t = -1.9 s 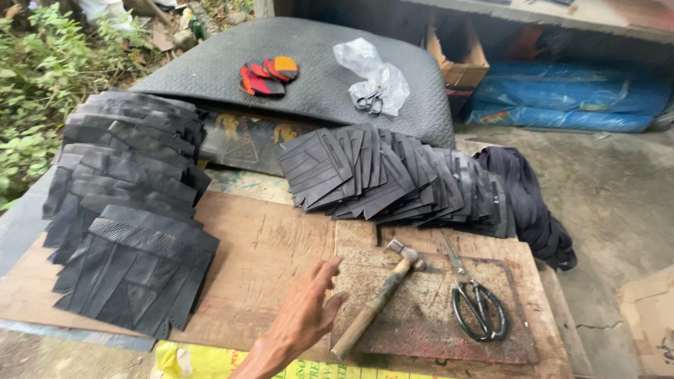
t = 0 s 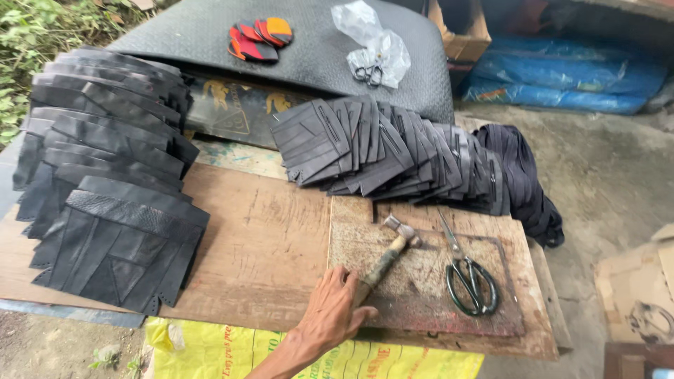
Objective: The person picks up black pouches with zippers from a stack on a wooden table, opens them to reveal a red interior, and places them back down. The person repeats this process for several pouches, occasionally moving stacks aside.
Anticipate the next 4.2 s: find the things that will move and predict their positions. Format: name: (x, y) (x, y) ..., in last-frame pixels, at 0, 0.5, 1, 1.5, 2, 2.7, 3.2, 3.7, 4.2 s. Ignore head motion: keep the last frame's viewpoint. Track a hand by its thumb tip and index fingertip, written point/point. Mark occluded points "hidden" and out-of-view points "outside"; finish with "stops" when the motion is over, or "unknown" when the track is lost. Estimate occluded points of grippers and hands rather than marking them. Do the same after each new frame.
wooden-handled hammer: (377, 270) (387, 295) (382, 293) (369, 299) stops
black zippered pouch panel: (311, 142) (311, 142) (311, 142) (291, 143) (300, 151) (358, 208) (323, 229) (339, 219) (311, 193)
black patchwork panel with textured band and red lining: (124, 245) (124, 245) (124, 245) (124, 245) (117, 251) (110, 248) (255, 269) (286, 252) (309, 254)
left hand: (363, 309)/(352, 273) (324, 302)/(351, 277) (331, 284)/(336, 257) (305, 261)/(303, 247) (123, 239)/(58, 219) (58, 237)/(43, 227) (212, 240)/(212, 230) (246, 245)/(241, 230) (263, 236)/(270, 226)

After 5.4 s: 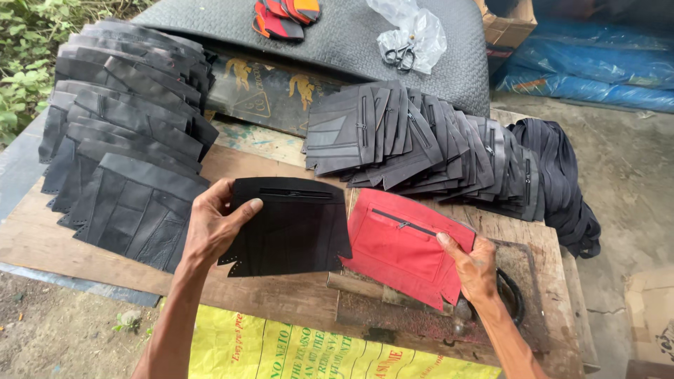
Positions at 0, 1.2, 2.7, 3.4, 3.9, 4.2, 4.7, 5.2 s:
black zippered pouch panel: (286, 226) (369, 240) (378, 227) (377, 215) (380, 210) (378, 214) (374, 217) hidden
black patchwork panel with textured band and red lining: (405, 244) (408, 290) (435, 285) (441, 263) (446, 261) (441, 261) (430, 261) (358, 205)
left hand: (260, 205)/(255, 184) (328, 196)/(325, 194) (324, 206)/(329, 182) (322, 204)/(319, 169) (326, 198)/(326, 166) (321, 200)/(324, 169) (319, 201)/(324, 177) (331, 218)/(339, 196)
right hand: (441, 240)/(441, 226) (416, 229)/(425, 206) (439, 207)/(441, 184) (444, 208)/(457, 177) (447, 204)/(460, 169) (443, 207)/(449, 175) (433, 205)/(433, 187) (355, 276)/(342, 265)

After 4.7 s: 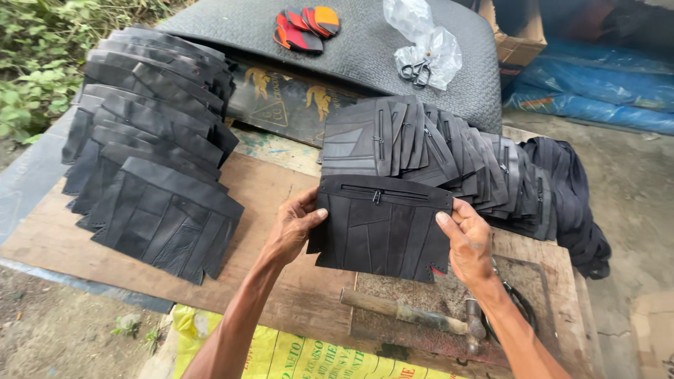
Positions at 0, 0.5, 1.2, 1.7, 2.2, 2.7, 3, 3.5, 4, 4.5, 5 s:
black zippered pouch panel: (381, 227) hidden hidden (373, 232) (364, 244) (362, 247) (367, 244) (367, 244) (358, 246) (355, 244) (360, 242)
black patchwork panel with textured band and red lining: (438, 273) (372, 217) (373, 239) (305, 213) (310, 210) (316, 207) (319, 205) hidden hidden hidden hidden
black zippered pouch panel with red lining: (354, 139) (354, 139) (354, 139) (354, 139) (354, 139) (354, 139) (349, 140) (347, 139) (343, 133) (343, 135) (347, 122)
left hand: (327, 212)/(331, 187) (340, 229)/(347, 207) (342, 245)/(349, 213) (363, 239)/(339, 203) (339, 256)/(313, 218) (337, 259)/(319, 215) (334, 254)/(321, 208) (332, 251)/(320, 208) (356, 173)/(350, 149) (361, 179)/(351, 156) (321, 134)/(331, 115)
right hand: (440, 217)/(439, 199) (364, 288)/(351, 276) (392, 237)/(409, 211) (397, 240)/(395, 221) (387, 179)/(393, 174) (373, 183)/(382, 167) (383, 180)/(376, 162) (386, 164)/(383, 164) (390, 171)/(384, 165) (388, 246)/(405, 215) (400, 237)/(407, 220)

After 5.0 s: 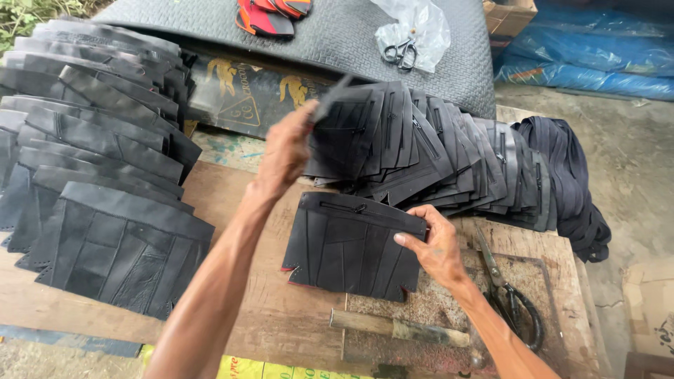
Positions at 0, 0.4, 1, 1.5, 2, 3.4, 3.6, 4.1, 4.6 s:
black zippered pouch panel: (353, 245) (351, 268) (287, 239) (239, 209) (238, 211) (242, 217) stops
black patchwork panel with textured band and red lining: hidden (352, 211) (379, 248) (426, 217) (372, 252) (392, 272) (399, 259) (418, 264) (339, 258)
black zippered pouch panel with red lining: (332, 111) (346, 99) (337, 139) (337, 139) (337, 139) (339, 129) (348, 115) (313, 238) (305, 213)
left hand: (302, 125)/(313, 101) (317, 139)/(329, 103) (257, 213)/(262, 198) (189, 178)/(184, 165) (198, 193)/(194, 178) (336, 176)/(354, 146) (310, 133)/(321, 117) (280, 209)/(290, 199) (294, 247)/(299, 227)
right hand: (396, 237)/(404, 218) (391, 255)/(392, 234) (390, 233)/(409, 207) (407, 249)/(405, 222) (400, 242)/(419, 212) (436, 245)/(436, 231) (451, 241)/(455, 223) (473, 223)/(478, 196) (387, 233)/(390, 216)

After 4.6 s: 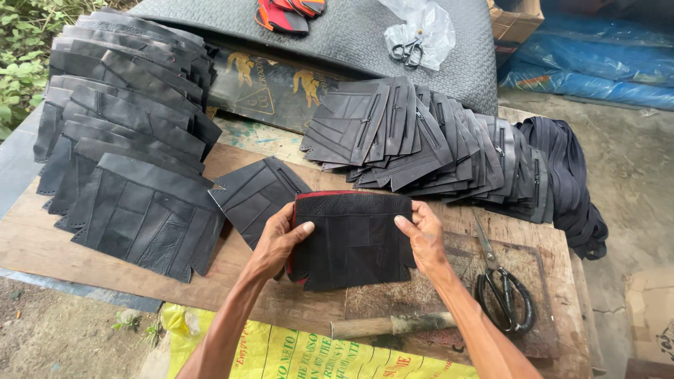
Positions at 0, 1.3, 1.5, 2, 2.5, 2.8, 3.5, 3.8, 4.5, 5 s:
black patchwork panel with textured band and red lining: (351, 241) (379, 214) (377, 213) (387, 219) (378, 273) (386, 266) stops
stack of black zippered pouch panels: (427, 144) (427, 144) (427, 144) (427, 144) (427, 144) (431, 157) (449, 138) (452, 139) (432, 131) (414, 117)
left hand: (312, 223)/(316, 206) (342, 200)/(343, 183) (340, 197)/(342, 184) (344, 212)/(349, 191) (342, 252)/(331, 230) (354, 201)/(347, 179) (374, 166)/(355, 134) (374, 159)/(359, 134) (364, 136)/(354, 116) (376, 115)/(371, 89)
right hand: (397, 218)/(401, 203) (437, 196)/(432, 180) (431, 203)/(428, 179) (433, 216)/(429, 192) (500, 241)/(502, 227) (552, 212)/(563, 212) (582, 185)/(558, 183) (588, 171)/(549, 163) (519, 146)/(482, 138) (480, 133)/(447, 129)

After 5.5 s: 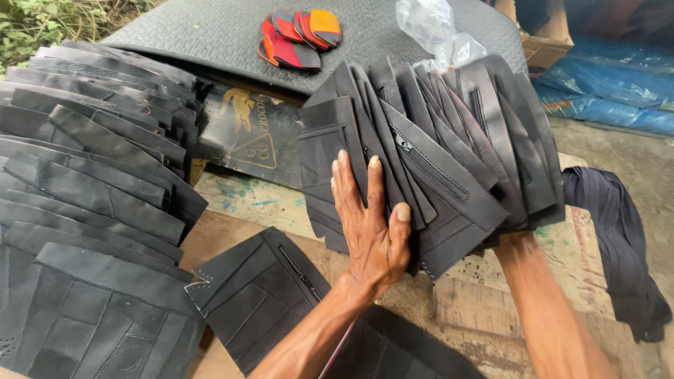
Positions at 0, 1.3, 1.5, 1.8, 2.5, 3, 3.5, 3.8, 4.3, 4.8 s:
black zippered pouch panel: (263, 300) (263, 300) (263, 300) (263, 300) (263, 300) (263, 300) (263, 300) (263, 300) (263, 300) (275, 308)
black patchwork panel with textured band and red lining: (400, 353) (400, 353) (413, 372) (405, 370) outside (433, 333) (453, 364) (542, 283) (550, 262) (577, 289)
black zippered pouch panel with red lining: hidden (340, 345) (355, 359) outside outside hidden hidden hidden hidden hidden
stack of black zippered pouch panels: (432, 163) (332, 156) stops
left hand: (402, 207)/(372, 161) (372, 221)/(338, 178) (389, 329)/(366, 273) (386, 343)/(369, 289) outside/(389, 377) (399, 325)/(390, 293) (413, 328)/(410, 297) (409, 314)/(386, 250) (353, 308)/(343, 274) (258, 333)/(218, 309)
right hand: (524, 149)/(482, 143) (464, 209)/(459, 201) (465, 341)/(469, 302) outside/(464, 337) outside (503, 330)/(501, 304) (496, 364)/(491, 325) (590, 325)/(598, 292) (567, 293)/(577, 282) (387, 284)/(383, 266)

